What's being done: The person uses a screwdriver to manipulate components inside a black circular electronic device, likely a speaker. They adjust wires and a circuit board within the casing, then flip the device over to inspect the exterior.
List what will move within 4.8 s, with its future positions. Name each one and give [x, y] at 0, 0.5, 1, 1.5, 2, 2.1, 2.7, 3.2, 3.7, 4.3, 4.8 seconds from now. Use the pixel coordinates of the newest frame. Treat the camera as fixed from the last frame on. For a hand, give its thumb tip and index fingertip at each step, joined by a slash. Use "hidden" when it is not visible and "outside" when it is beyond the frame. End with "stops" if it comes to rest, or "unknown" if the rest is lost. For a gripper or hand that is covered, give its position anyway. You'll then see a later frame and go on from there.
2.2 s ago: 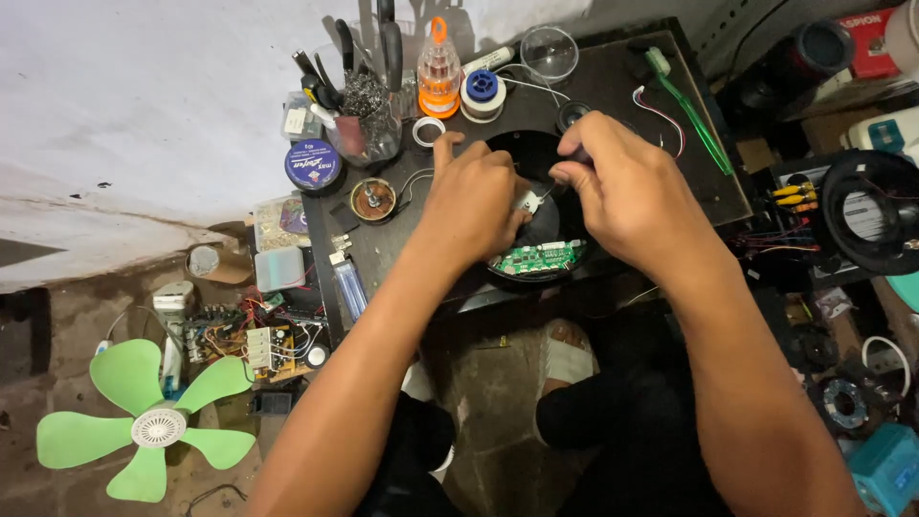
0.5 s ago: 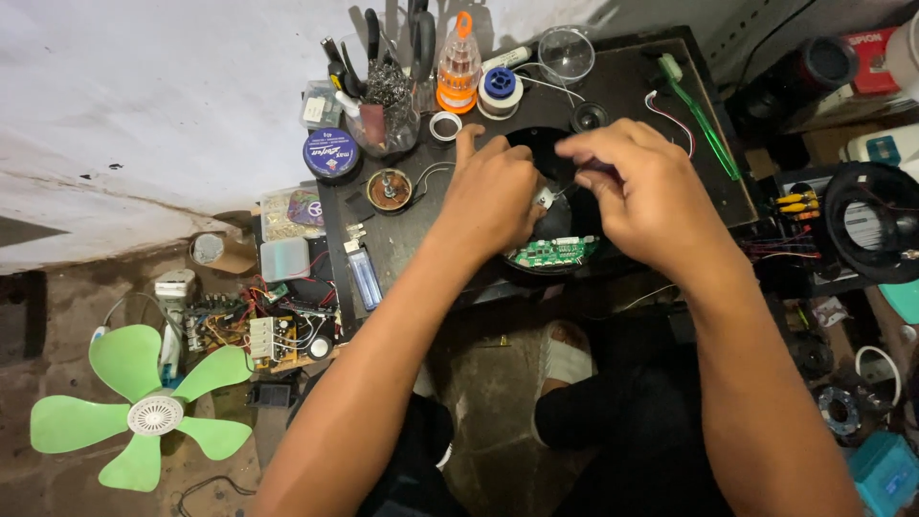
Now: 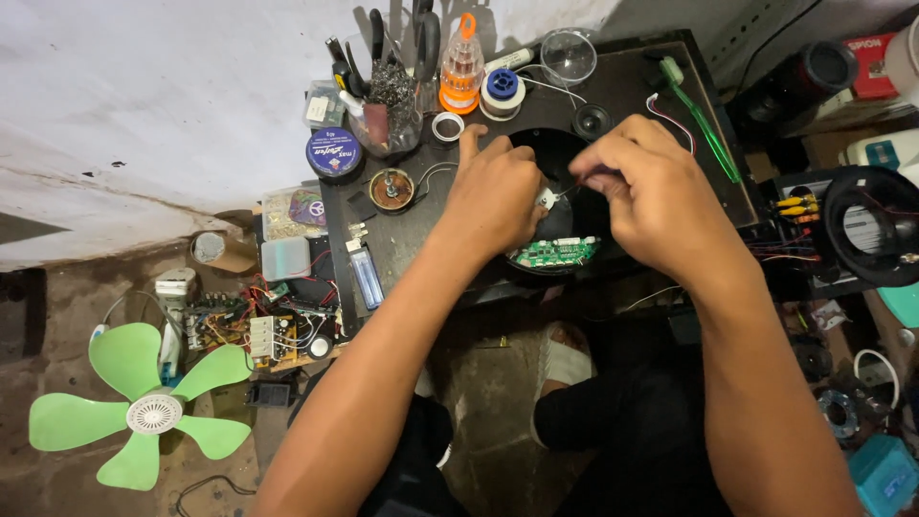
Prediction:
screwdriver with red collar and translucent handle: [586, 178] [590, 173] [593, 171] [595, 173] [598, 170] [600, 170] [596, 169] [597, 168] [599, 170] [596, 168] [616, 165]
left hand: [540, 213]/[527, 200] [538, 212]/[525, 202] [538, 211]/[525, 200] [537, 213]/[525, 199] [550, 214]/[535, 193] [556, 203]/[546, 197] [558, 194]/[550, 194] [555, 192]/[542, 193] stops
right hand: [608, 180]/[577, 174] [583, 174]/[590, 136] [596, 183]/[584, 148] [607, 174]/[596, 147] [593, 172]/[590, 132] [599, 172]/[588, 142] [614, 176]/[584, 113] [602, 167]/[592, 115] [613, 173]/[587, 109] [611, 175]/[579, 124] [627, 162]/[615, 109]

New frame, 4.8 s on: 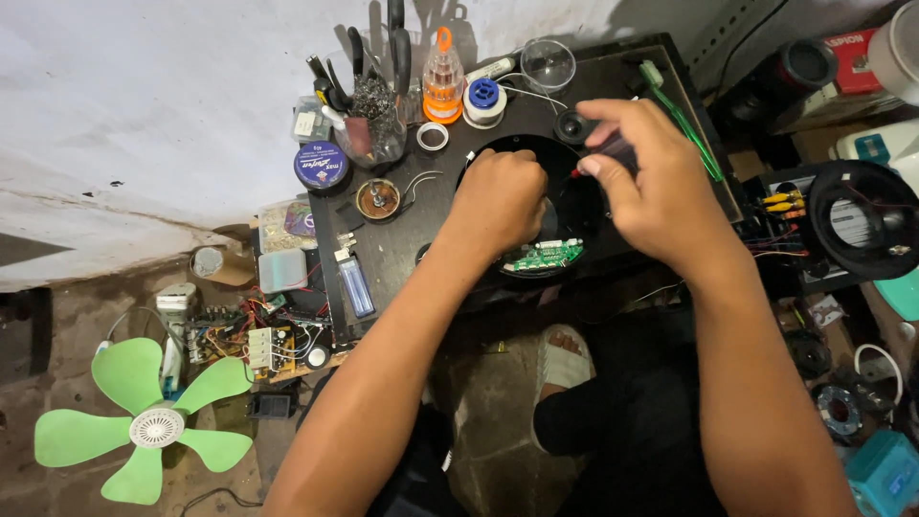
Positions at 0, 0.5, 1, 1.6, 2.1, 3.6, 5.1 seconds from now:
screwdriver with red collar and translucent handle: [586, 167] [627, 147] [626, 148] [639, 143] [641, 151] [658, 160] [608, 200]
left hand: [535, 198]/[524, 200] [534, 199]/[525, 201] [522, 196]/[527, 200] [565, 225]/[566, 225] [570, 248]/[570, 246] [561, 178]/[557, 132] [506, 193]/[548, 154]
right hand: [597, 163]/[582, 114] [643, 139]/[643, 85] [640, 140]/[641, 86] [657, 133]/[665, 78] [659, 138]/[669, 84] [672, 156]/[696, 145] [606, 216]/[601, 190]

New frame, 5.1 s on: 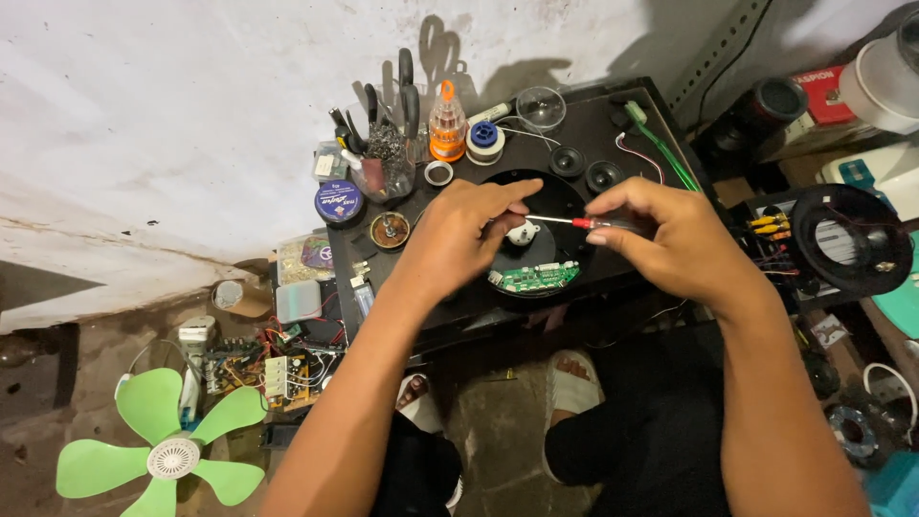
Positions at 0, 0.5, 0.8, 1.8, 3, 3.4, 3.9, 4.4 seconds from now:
screwdriver with red collar and translucent handle: [596, 224] [586, 241] [585, 240] [599, 246] hidden hidden hidden hidden
left hand: [505, 220]/[540, 185] [520, 228]/[531, 166] [525, 225]/[523, 159] [533, 297]/[519, 166] [545, 270]/[525, 172] [543, 270]/[524, 171] stops
right hand: [594, 238]/[589, 215] [563, 255]/[527, 223] [563, 244]/[526, 217] [597, 259]/[554, 256] [600, 250]/[566, 267] [599, 247]/[564, 268] [600, 255]/[567, 273] [605, 271]/[590, 261]

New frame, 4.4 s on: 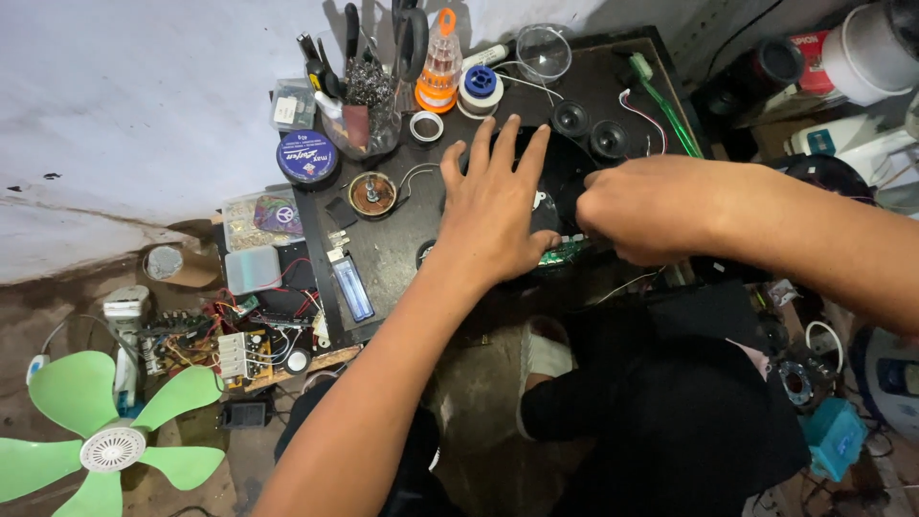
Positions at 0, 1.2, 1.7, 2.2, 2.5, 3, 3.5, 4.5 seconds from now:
right hand: [626, 248]/[607, 235] [620, 255]/[624, 239] [609, 246]/[623, 234] [607, 244]/[623, 237] [604, 248]/[623, 235] [607, 247]/[619, 235] [619, 260]/[617, 237] [605, 252]/[615, 238]

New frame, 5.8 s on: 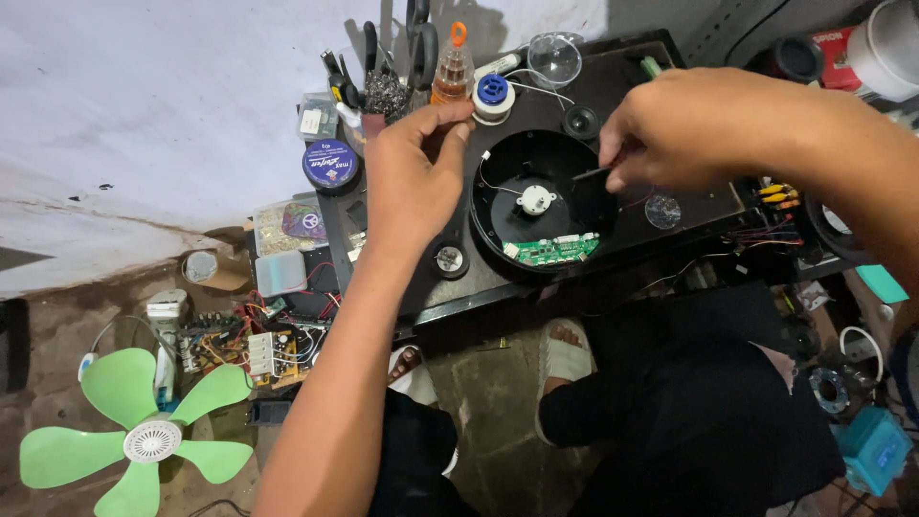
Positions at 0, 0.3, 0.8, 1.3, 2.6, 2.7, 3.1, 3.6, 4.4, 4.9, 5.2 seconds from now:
screwdriver with red collar and translucent handle: [615, 167] [589, 163] [552, 184] [544, 183] [522, 188] [522, 187] [519, 186] [522, 179] [528, 174] stops
left hand: [461, 128]/[475, 107] [509, 189]/[514, 159] [497, 208]/[508, 200] [504, 214]/[514, 201] [515, 200]/[502, 184] [512, 207]/[506, 185] [516, 209]/[504, 191] [515, 210]/[512, 194] stops
right hand: [617, 186]/[616, 179] [596, 185]/[589, 166] [550, 192]/[565, 186] [552, 185]/[560, 183] [525, 183]/[543, 176] [524, 181]/[529, 177] [514, 175]/[513, 157] [518, 177]/[517, 162] [540, 177]/[527, 163] [526, 169]/[530, 157] [527, 172]/[533, 153]

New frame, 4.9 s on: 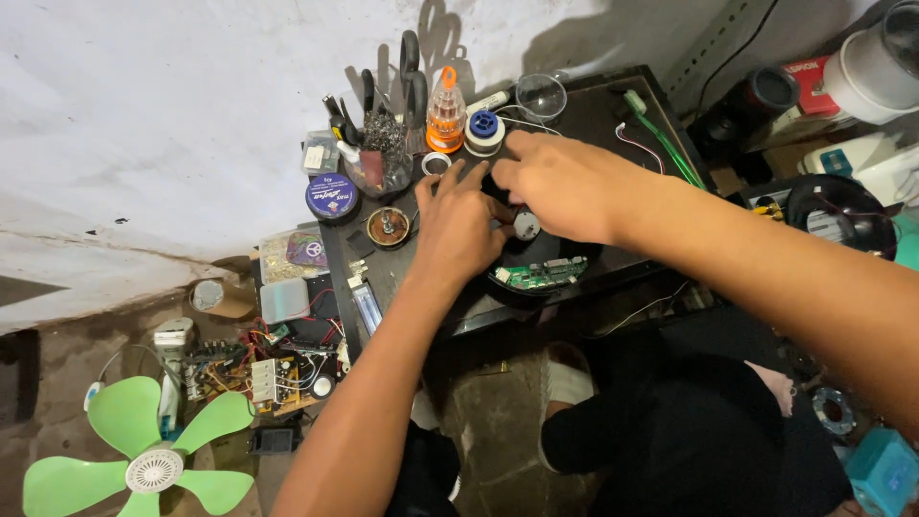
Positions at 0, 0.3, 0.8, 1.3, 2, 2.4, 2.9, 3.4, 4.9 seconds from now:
screwdriver with red collar and translucent handle: [517, 205] [518, 204] [521, 202] [521, 203] [522, 206] [517, 210] [520, 210] [527, 200] [532, 186]
right hand: [516, 197]/[519, 186] [516, 200]/[522, 183] [518, 198]/[521, 181] [521, 196]/[526, 180] [507, 182]/[528, 162] [520, 189]/[528, 180] [521, 195]/[525, 180] [526, 197]/[517, 187] [530, 175]/[527, 162]

